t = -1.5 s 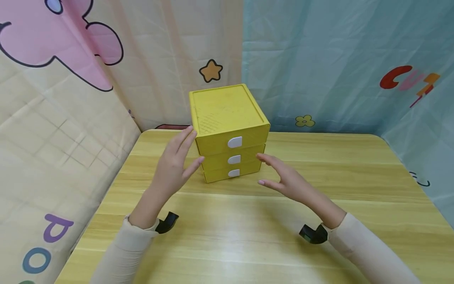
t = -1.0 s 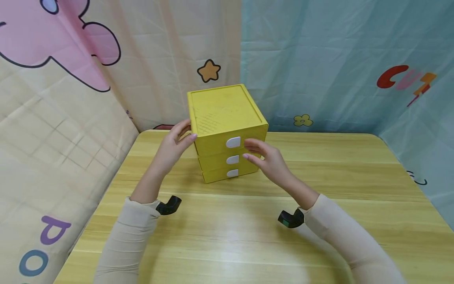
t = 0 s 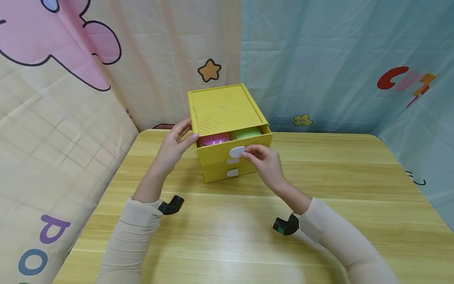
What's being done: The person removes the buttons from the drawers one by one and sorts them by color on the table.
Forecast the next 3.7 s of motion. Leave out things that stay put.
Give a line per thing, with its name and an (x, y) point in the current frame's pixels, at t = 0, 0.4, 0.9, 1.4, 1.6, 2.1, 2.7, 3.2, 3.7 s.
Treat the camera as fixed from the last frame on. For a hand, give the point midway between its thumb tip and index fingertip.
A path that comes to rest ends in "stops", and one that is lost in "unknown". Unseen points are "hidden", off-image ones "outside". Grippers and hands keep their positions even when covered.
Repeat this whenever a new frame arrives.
yellow drawer with white handle: (235, 147) (240, 154) (243, 163) (245, 168) stops
green dome button: (248, 134) (248, 134) (248, 134) (248, 134) (248, 134) (248, 134) (248, 134) (248, 134) (263, 168)
right hand: (242, 154) (249, 166) (257, 184) (261, 196) (261, 198) (268, 198) (263, 166) (255, 174) (255, 173)

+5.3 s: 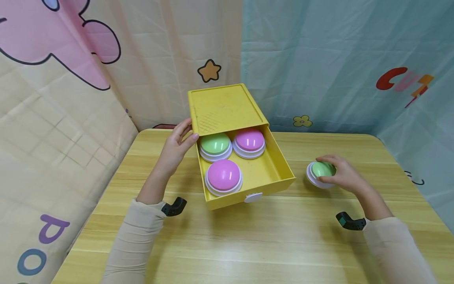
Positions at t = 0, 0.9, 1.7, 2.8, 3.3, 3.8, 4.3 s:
green dome button: (321, 173) (329, 180) stops
pink dome button: (223, 176) (223, 176) (223, 176) (223, 176) (223, 177) (231, 172) (265, 153)
right hand: (317, 170) (324, 170) (300, 151) (220, 174) (220, 178) (228, 173) (265, 154)

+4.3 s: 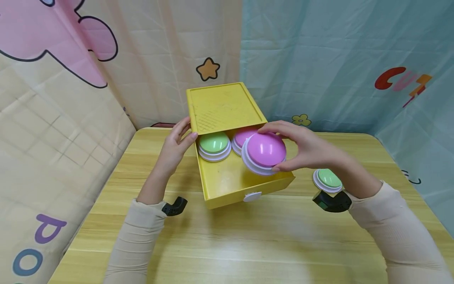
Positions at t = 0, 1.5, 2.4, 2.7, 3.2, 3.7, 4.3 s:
pink dome button: (265, 152) (345, 217) (342, 227) stops
right hand: (265, 154) (347, 215) (348, 220) (346, 203) (316, 168) (275, 147) (243, 149)

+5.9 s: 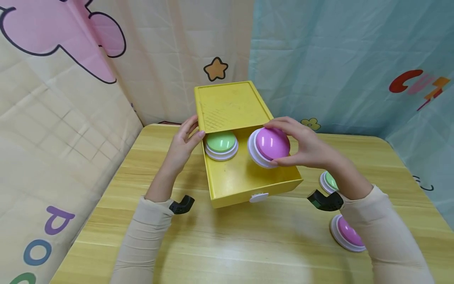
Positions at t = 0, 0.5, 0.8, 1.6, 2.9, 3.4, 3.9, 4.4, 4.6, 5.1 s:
pink dome button: (270, 147) (333, 159) (365, 180) (402, 235) (398, 243) stops
right hand: (269, 146) (332, 160) (363, 179) (405, 224) (388, 200) (331, 176) (277, 158) (238, 149) (232, 149) (230, 156)

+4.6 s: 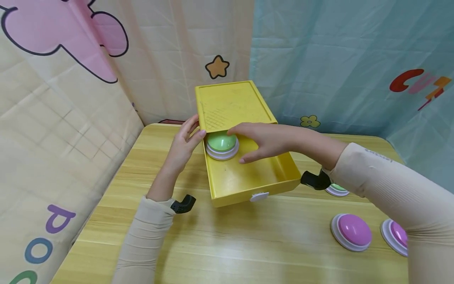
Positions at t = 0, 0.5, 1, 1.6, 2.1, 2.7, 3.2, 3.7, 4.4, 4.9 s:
green dome button: (222, 144) (222, 144) (221, 145) (225, 161) (227, 161) (264, 143) (347, 150) (383, 169) (374, 186) (373, 185)
right hand: (233, 148) (230, 154) (230, 148) (224, 160) (223, 160) (263, 142) (345, 147) (380, 164) (376, 180) (362, 165)

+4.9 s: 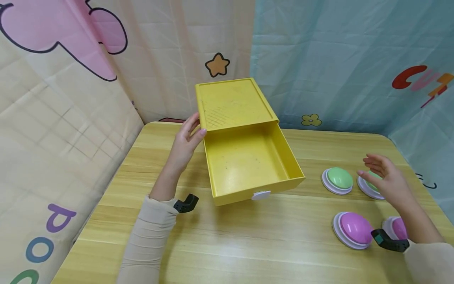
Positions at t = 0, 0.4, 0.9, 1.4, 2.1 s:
right hand: (364, 163) (321, 184) (273, 202) (262, 188) unknown

